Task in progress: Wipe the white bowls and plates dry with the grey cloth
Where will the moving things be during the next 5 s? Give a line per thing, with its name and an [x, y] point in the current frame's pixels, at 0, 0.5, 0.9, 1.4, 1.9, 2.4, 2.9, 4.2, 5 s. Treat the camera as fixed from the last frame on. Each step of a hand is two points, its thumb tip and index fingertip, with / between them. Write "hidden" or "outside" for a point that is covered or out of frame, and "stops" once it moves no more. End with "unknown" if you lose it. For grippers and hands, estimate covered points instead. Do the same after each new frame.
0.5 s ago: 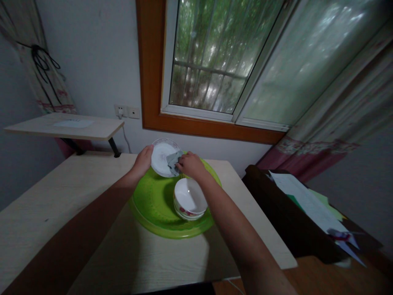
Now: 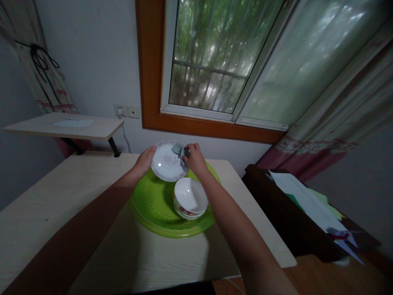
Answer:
grey cloth: [181, 152] [180, 154] [183, 154] [180, 156] [180, 158] [183, 160] [182, 164] [182, 161] [187, 159]
left hand: [157, 146]/[161, 149] [153, 144]/[158, 148] [158, 147]/[162, 152] [159, 148]/[163, 152] [160, 149]/[164, 153] [158, 147]/[163, 152] [157, 147]/[161, 151] [154, 146]/[159, 149] [162, 156]/[163, 156]
right hand: [184, 156]/[185, 148] [182, 162]/[179, 155] [185, 158]/[186, 158] [185, 159]/[184, 150] [182, 156]/[183, 150] [182, 157]/[184, 151] [182, 160]/[185, 160] [183, 156]/[185, 156] [187, 153]/[188, 153]

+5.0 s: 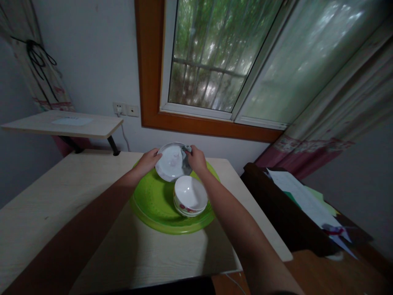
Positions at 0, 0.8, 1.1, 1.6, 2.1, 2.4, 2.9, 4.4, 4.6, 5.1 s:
white patterned plate: [172, 161] [167, 170] [167, 163] [170, 162] [168, 169] [168, 171] [167, 159] [168, 155] [167, 155] [171, 158]
grey cloth: [187, 157] [177, 154] [180, 154] [184, 156] [173, 157] [176, 154] [180, 156] [181, 154] [181, 158] [185, 157]
left hand: [162, 154]/[163, 155] [166, 152]/[161, 156] [158, 146]/[155, 153] [161, 150]/[157, 155] [166, 158]/[166, 157] [167, 155]/[164, 156] [156, 146]/[153, 152] [153, 144]/[152, 150] [152, 144]/[151, 151] [158, 148]/[160, 154]
right hand: [187, 151]/[187, 152] [179, 153]/[176, 150] [180, 151]/[179, 151] [184, 151]/[184, 150] [178, 158]/[173, 153] [180, 155]/[174, 150] [180, 152]/[180, 152] [182, 151]/[181, 150] [180, 155]/[180, 157] [185, 154]/[186, 158]

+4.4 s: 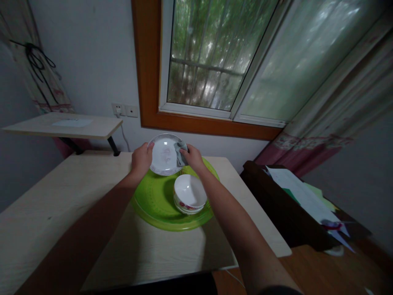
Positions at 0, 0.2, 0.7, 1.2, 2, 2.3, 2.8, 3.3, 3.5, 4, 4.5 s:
grey cloth: [181, 153] [180, 157] [184, 156] [187, 150] [164, 163] [164, 161] [172, 154] [160, 167] [157, 165] stops
left hand: [153, 144]/[151, 150] [152, 144]/[151, 151] [157, 147]/[160, 153] [156, 148]/[158, 155] [154, 147]/[157, 154] [156, 147]/[158, 154] [155, 146]/[157, 152] [151, 145]/[153, 152] [151, 145]/[153, 152] [154, 146]/[155, 151] [156, 146]/[157, 152]
right hand: [181, 151]/[180, 149] [179, 154]/[179, 156] [184, 153]/[185, 157] [190, 145]/[193, 142] [164, 167]/[158, 168] [163, 169]/[157, 166] [172, 156]/[172, 156] [165, 166]/[159, 165] [162, 169]/[157, 163] [162, 171]/[157, 172] [163, 168]/[157, 166]

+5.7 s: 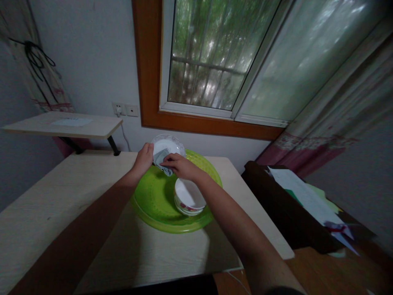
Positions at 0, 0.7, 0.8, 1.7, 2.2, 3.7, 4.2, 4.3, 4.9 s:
grey cloth: [163, 161] [175, 153] [174, 157] [182, 153] [184, 155] [182, 153] [185, 159] stops
right hand: [168, 167]/[160, 167] [182, 157]/[175, 153] [181, 161]/[175, 158] [189, 155]/[188, 152] [183, 153]/[186, 151] [187, 156]/[182, 146] [184, 152]/[187, 156] [185, 150]/[187, 155] [184, 154]/[186, 155]

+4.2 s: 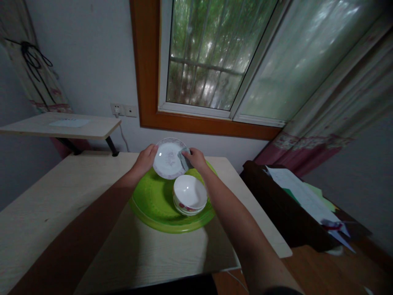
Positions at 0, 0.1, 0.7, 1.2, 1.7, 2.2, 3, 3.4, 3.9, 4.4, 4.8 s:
grey cloth: [184, 159] [184, 158] [184, 158] [184, 157] [184, 157] [184, 158] [183, 158] [183, 158] [184, 157] [182, 155] [170, 163]
right hand: [183, 152]/[186, 156] [184, 151]/[186, 155] [183, 154]/[185, 155] [183, 156]/[183, 155] [183, 152]/[185, 155] [183, 155]/[184, 154] [183, 152]/[186, 155] [184, 157]/[185, 153] [184, 150]/[187, 153] [183, 148]/[185, 148] [171, 161]/[174, 152]

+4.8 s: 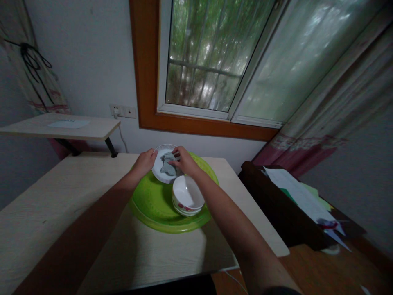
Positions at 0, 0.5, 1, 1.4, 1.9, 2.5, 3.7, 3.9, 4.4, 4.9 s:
white patterned plate: [167, 164] [167, 163] [166, 159] [164, 157] [170, 162] [164, 154] [170, 160] [168, 157] [166, 153] [165, 154]
grey cloth: [169, 164] [172, 163] [173, 154] [168, 166] [163, 161] [172, 161] [169, 153] [177, 157] [167, 164] [169, 164]
left hand: [157, 151]/[158, 157] [157, 151]/[158, 156] [154, 150]/[155, 155] [150, 148]/[151, 153] [158, 150]/[159, 156] [149, 146]/[151, 150] [159, 151]/[161, 156] [155, 149]/[158, 154] [151, 148]/[153, 154] [151, 148]/[154, 153]
right hand: [170, 162]/[173, 153] [172, 160]/[174, 160] [169, 159]/[168, 154] [167, 163]/[172, 168] [160, 165]/[158, 159] [168, 160]/[178, 165] [168, 158]/[167, 152] [172, 155]/[178, 157] [165, 165]/[167, 170] [168, 160]/[168, 161]

